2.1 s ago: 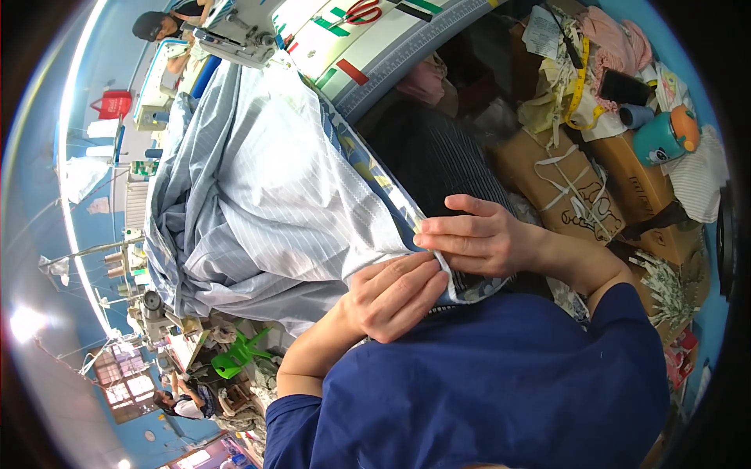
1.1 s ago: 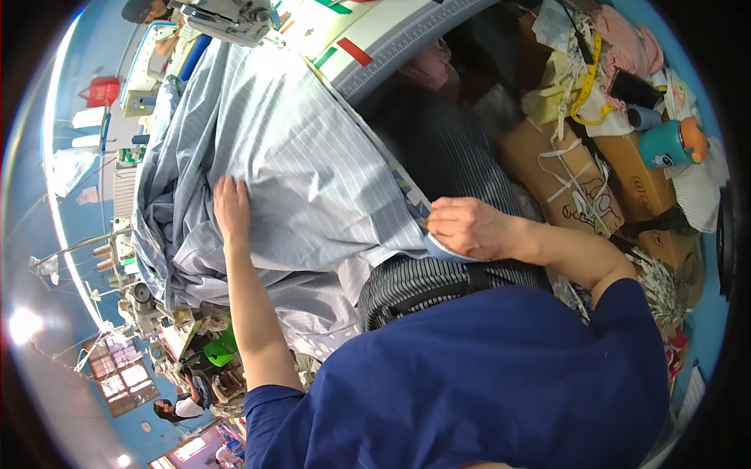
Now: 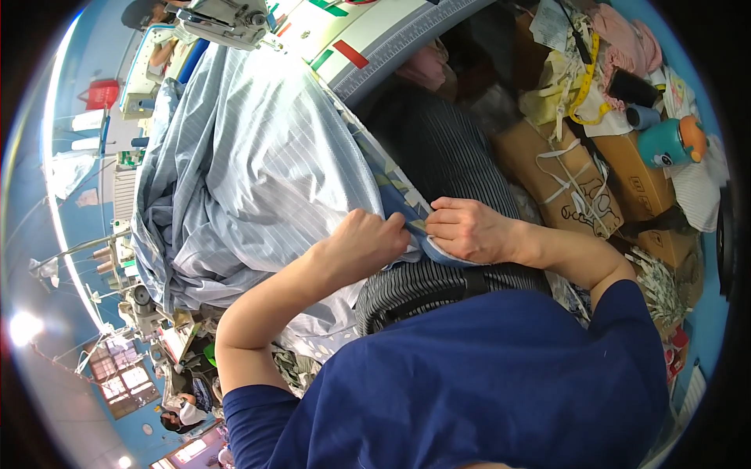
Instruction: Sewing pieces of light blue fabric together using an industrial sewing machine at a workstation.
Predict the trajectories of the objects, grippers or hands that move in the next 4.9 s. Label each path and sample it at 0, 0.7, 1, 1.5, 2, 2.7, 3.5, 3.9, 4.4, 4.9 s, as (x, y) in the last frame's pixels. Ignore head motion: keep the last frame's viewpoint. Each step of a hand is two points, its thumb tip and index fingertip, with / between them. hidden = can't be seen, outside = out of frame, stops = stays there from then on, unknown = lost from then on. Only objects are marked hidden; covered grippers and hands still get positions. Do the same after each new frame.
light blue striped and floral fabric: (261, 182) (258, 178) (272, 169) (274, 151) (263, 130) (176, 133) (270, 209) (263, 209) (244, 195) (253, 208)
narrow floral fabric piping strip: (381, 161) (418, 194) (420, 189) hidden hidden hidden (420, 63) (407, 90) (373, 133) (374, 145)
left hand: (385, 243)/(388, 238) (423, 271)/(429, 267) (261, 69)/(259, 58) (276, 55)/(273, 45) (250, 38)/(247, 30) (244, 23)/(236, 18) (356, 120)/(332, 114) (351, 166)/(335, 157) (337, 201)/(309, 190) (337, 277)/(336, 265)
right hand: (442, 247)/(437, 238) (452, 241)/(452, 239) (456, 250)/(458, 243) (441, 226)/(441, 219) (392, 168)/(397, 159) (310, 89)/(310, 83) (339, 32)/(329, 32) (348, 64)/(325, 42) (361, 186)/(357, 172) (346, 185)/(346, 173)

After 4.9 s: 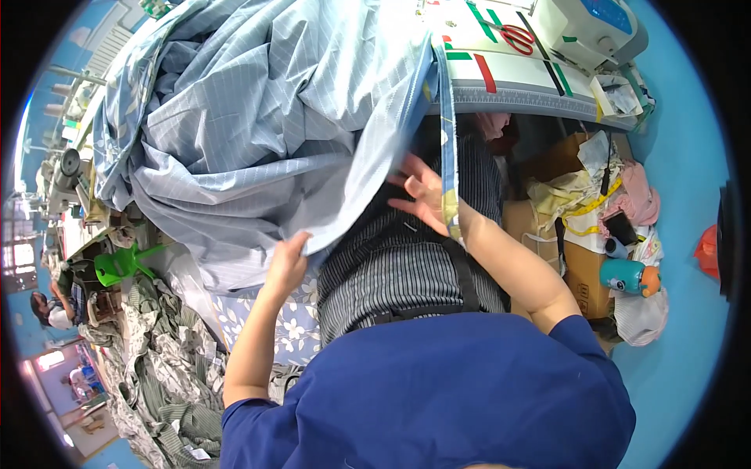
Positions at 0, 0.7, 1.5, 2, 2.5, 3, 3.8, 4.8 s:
light blue striped and floral fabric: (270, 129) (307, 118) (319, 108) (368, 107) (370, 109) (360, 101) (295, 93) (325, 82)
narrow floral fabric piping strip: (448, 152) (466, 171) (467, 221) (463, 176) (462, 174) (457, 156) (446, 142) (456, 265)
left hand: (307, 249)/(310, 236) (258, 180)/(251, 158) (450, 211)/(467, 203) (441, 226)/(479, 214) (445, 246)/(473, 232) (449, 248)/(461, 243) (302, 131)/(300, 107) (438, 210)/(440, 203)
right hand: (407, 170)/(391, 156) (448, 236)/(445, 240) (436, 244)/(442, 248) (443, 262)/(434, 263) (447, 269)/(438, 265) (472, 219)/(474, 207) (450, 207)/(448, 198) (458, 216)/(454, 212)

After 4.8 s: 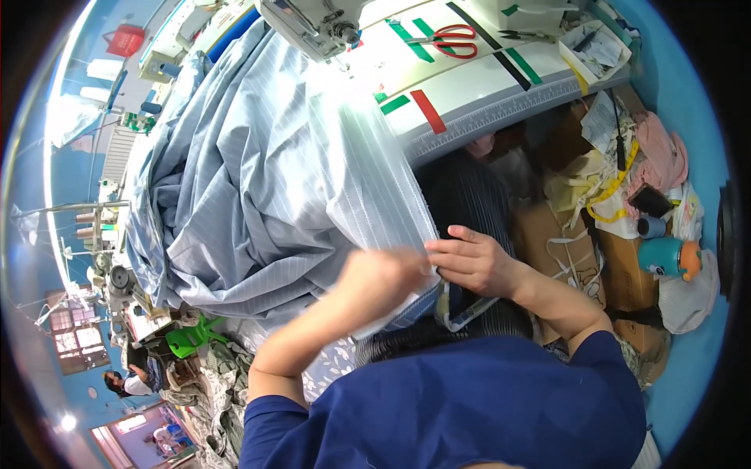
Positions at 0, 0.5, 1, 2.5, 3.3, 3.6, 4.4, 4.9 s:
light blue striped and floral fabric: (282, 193) (298, 164) (294, 150) (270, 217) (268, 269) (265, 267) (269, 240) (283, 306)
narrow floral fabric piping strip: (452, 319) (440, 285) hidden (440, 182) stops
left hand: (420, 275)/(420, 269) (334, 69)/(333, 55) (312, 70)/(312, 55) (343, 303)/(339, 297) (347, 420)/(350, 415) (355, 428)/(354, 421) (369, 429)/(380, 410) (386, 461)/(372, 444)
right hand: (447, 270)/(443, 267) (446, 270)/(449, 270) (411, 198)/(410, 195) (440, 292)/(430, 288) (396, 345)/(384, 346) (380, 382)/(365, 381) (393, 304)/(377, 304) (427, 339)/(400, 353)

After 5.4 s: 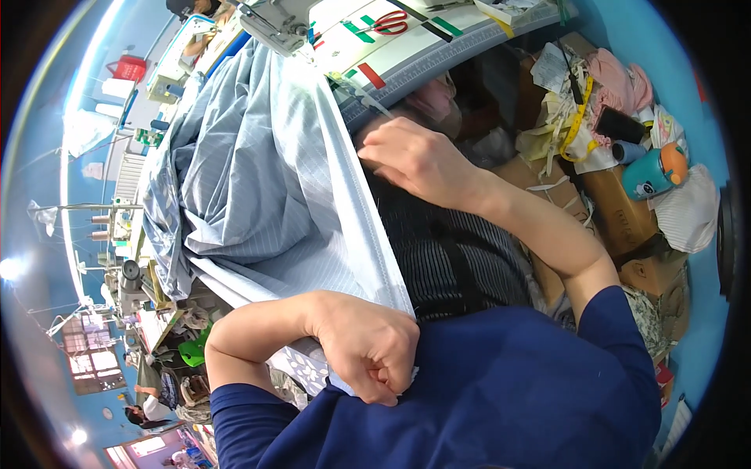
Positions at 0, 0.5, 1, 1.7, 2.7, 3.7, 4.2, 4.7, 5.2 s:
light blue striped and floral fabric: (264, 182) (271, 173) (271, 171) (279, 166) (277, 167) (275, 165) (273, 170) (268, 177) (261, 175)
narrow floral fabric piping strip: (373, 103) (373, 103) (373, 103) (373, 103) (372, 165) (388, 155) (380, 158) (372, 163) (374, 165)
left hand: (389, 407)/(363, 372) (387, 385)/(362, 345) (379, 201)/(376, 186) (297, 209)/(294, 203) (396, 235)/(410, 218) (420, 278)/(437, 269) (246, 173)/(237, 163) (228, 166)/(223, 161) (322, 246)/(331, 238)
right hand: (379, 169)/(361, 155) (388, 199)/(375, 192) (422, 266)/(422, 260) (416, 255)/(424, 251) (427, 206)/(416, 197) (428, 232)/(422, 221) (422, 246)/(416, 234) (415, 246)/(413, 242) (414, 249)/(416, 245)

